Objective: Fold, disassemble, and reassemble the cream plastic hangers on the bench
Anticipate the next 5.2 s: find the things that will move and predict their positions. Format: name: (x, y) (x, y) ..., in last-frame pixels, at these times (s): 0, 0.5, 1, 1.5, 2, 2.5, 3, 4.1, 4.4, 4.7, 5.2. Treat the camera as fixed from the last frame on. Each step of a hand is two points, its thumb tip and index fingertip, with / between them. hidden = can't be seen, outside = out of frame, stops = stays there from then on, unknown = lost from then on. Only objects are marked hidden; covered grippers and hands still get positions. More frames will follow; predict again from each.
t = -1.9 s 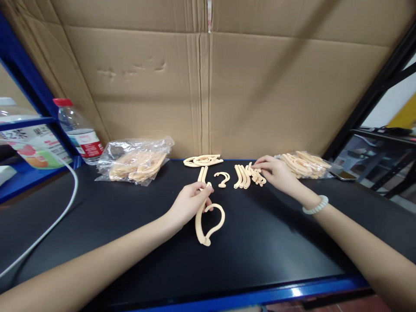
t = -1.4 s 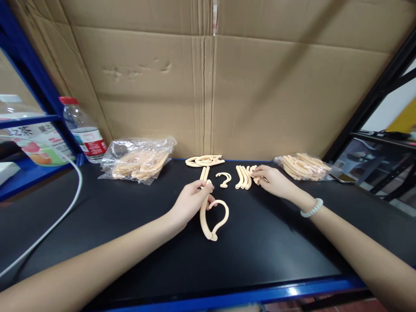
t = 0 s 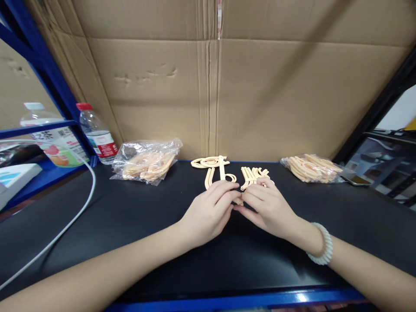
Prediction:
cream plastic hanger arm: (223, 179) (210, 197) (213, 193) (197, 179) (203, 182) (207, 181) (200, 177) (208, 174) stops
cream plastic hanger hook: hidden hidden (248, 206) (246, 190) (246, 188) (240, 177) (235, 169) (231, 174) stops
left hand: (229, 204)/(242, 197) (230, 207)/(230, 212) (227, 209)/(228, 215) (219, 194)/(220, 195) (199, 188)/(207, 193) (210, 191)/(215, 190) (216, 198)/(220, 194) stops
right hand: (237, 205)/(242, 207) (235, 214)/(241, 215) (234, 221)/(240, 219) (238, 199)/(238, 201) (239, 196)/(240, 199) (238, 199)/(235, 197) (230, 185)/(230, 185) (260, 181)/(255, 172) (258, 187)/(253, 177) (262, 186)/(256, 179) (246, 196)/(238, 192)

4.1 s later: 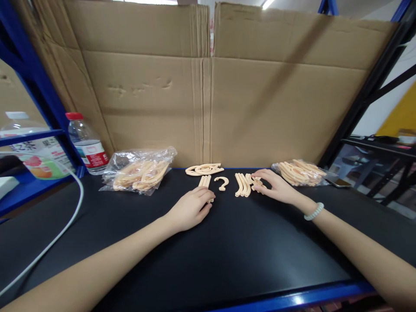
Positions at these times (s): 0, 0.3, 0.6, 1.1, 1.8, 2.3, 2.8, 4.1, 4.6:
cream folding hanger body: (204, 167) (204, 167) (204, 167) (204, 167) (204, 167) (204, 167) (204, 167) (209, 166) (215, 152)
left hand: (210, 204)/(217, 201) (211, 204)/(217, 200) (211, 203)/(217, 200) (211, 204)/(217, 200) (209, 196)/(213, 195) (209, 196)/(213, 195) (208, 195)/(212, 191) (204, 172)/(205, 167) (204, 163)/(207, 161)
right hand: (254, 187)/(249, 178) (252, 193)/(247, 183) (256, 192)/(250, 185) (241, 202)/(233, 199) (261, 193)/(253, 179) (255, 187)/(252, 186) (251, 188)/(246, 182) (236, 219)/(227, 217) (237, 215)/(227, 209)

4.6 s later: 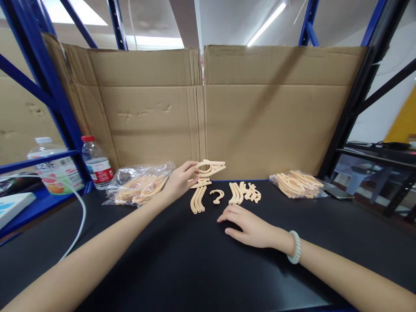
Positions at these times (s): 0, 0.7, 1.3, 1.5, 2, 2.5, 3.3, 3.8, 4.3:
cream folding hanger body: (208, 167) (217, 220) (212, 211) (212, 212) (218, 225) (212, 229) (198, 249) (196, 251) (196, 256)
thin cream hanger extension: hidden hidden (224, 203) (237, 183) (248, 199) (245, 208) (238, 216) (237, 211) (238, 231)
left hand: (198, 177)/(201, 176) (210, 227)/(215, 214) (203, 216)/(211, 209) (204, 217)/(211, 209) (219, 241)/(227, 225) (216, 221)/(218, 220) (220, 229)/(223, 237) (222, 230)/(217, 246) (221, 233)/(215, 250)
right hand: (227, 229)/(218, 224) (221, 226)/(223, 229) (232, 201)/(233, 206) (236, 195)/(236, 201) (229, 207)/(229, 206) (224, 216)/(224, 216) (221, 225)/(218, 228) (221, 225)/(221, 232) (227, 227)/(220, 240)

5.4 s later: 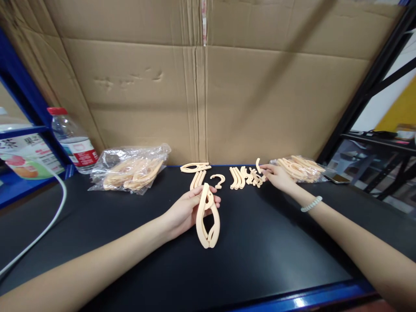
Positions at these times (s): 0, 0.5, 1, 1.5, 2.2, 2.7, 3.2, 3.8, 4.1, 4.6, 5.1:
cream folding hanger body: (207, 217) (208, 216) (207, 215) (213, 211) (207, 209) (201, 208) (203, 207) (204, 207) (204, 206) (207, 204) (209, 203)
thin cream hanger extension: (259, 166) (257, 174) hidden hidden hidden hidden hidden hidden hidden hidden hidden
cream plastic hanger arm: (217, 222) (218, 221) (216, 213) (221, 207) (243, 196) (244, 196) (236, 174) (231, 176) (230, 175) (230, 173) (232, 178)
left hand: (212, 196)/(215, 193) (210, 195)/(216, 190) (208, 186)/(217, 189) (220, 198)/(221, 205) (215, 192)/(216, 201) (208, 188)/(208, 200) (209, 188)/(209, 201) (208, 188)/(210, 199) (207, 188)/(211, 199) (217, 200)/(216, 199) (219, 207)/(218, 195)
right hand: (262, 171)/(257, 169) (254, 173)/(251, 173) (221, 238)/(218, 236) (221, 233)/(221, 231) (232, 214)/(231, 221) (231, 211)/(231, 220) (235, 188)/(231, 191) (228, 187)/(224, 188) (231, 188)/(225, 186) (235, 190)/(224, 186) (231, 208)/(219, 205)

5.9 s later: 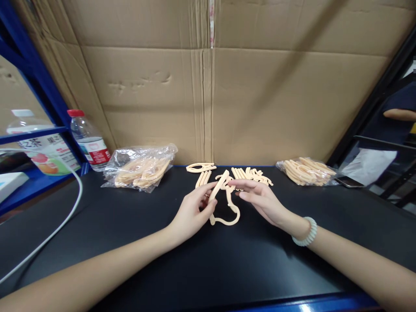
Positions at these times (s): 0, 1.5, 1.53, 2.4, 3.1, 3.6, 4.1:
cream folding hanger body: (216, 194) (199, 230) (199, 231) (197, 229) (205, 216) (205, 206) (212, 209)
thin cream hanger extension: (229, 198) (251, 230) (251, 230) (248, 229) (265, 175) hidden hidden
cream plastic hanger hook: (231, 222) (208, 238) (208, 238) (208, 236) (214, 211) (223, 199) (238, 207)
left hand: (217, 200)/(220, 184) (218, 212)/(216, 215) (218, 212)/(216, 215) (217, 204)/(214, 211) (212, 190)/(212, 198) (206, 182)/(202, 191) (211, 190)/(204, 173)
right hand: (239, 194)/(231, 183) (225, 214)/(230, 224) (225, 214)/(230, 224) (230, 207)/(240, 224) (264, 173)/(256, 174) (247, 201)/(234, 188) (230, 230)/(230, 225)

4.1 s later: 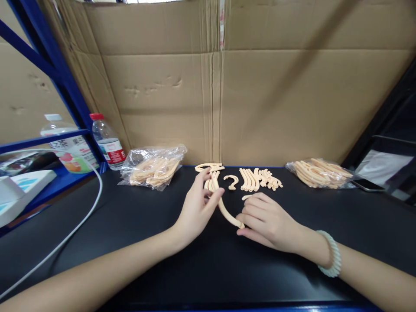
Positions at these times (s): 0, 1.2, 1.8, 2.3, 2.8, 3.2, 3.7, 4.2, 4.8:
cream folding hanger body: (222, 207) (220, 213) (196, 180) (203, 185) stops
cream plastic hanger hook: (248, 206) (249, 213) (253, 205) (250, 204) (248, 196) (232, 177) (230, 178) (229, 178) (233, 179)
left hand: (221, 189)/(214, 172) (241, 230)/(234, 233) (209, 193)/(210, 196) (201, 195)/(208, 199) (208, 196)/(206, 194) (208, 194)/(207, 190) stops
right hand: (239, 229)/(239, 223) (242, 240)/(245, 235) (244, 212)/(243, 214) (245, 209)/(244, 212) (245, 202)/(242, 201) (232, 186)/(232, 188) (228, 189)/(226, 184) (230, 191)/(231, 187) (223, 172)/(225, 169)

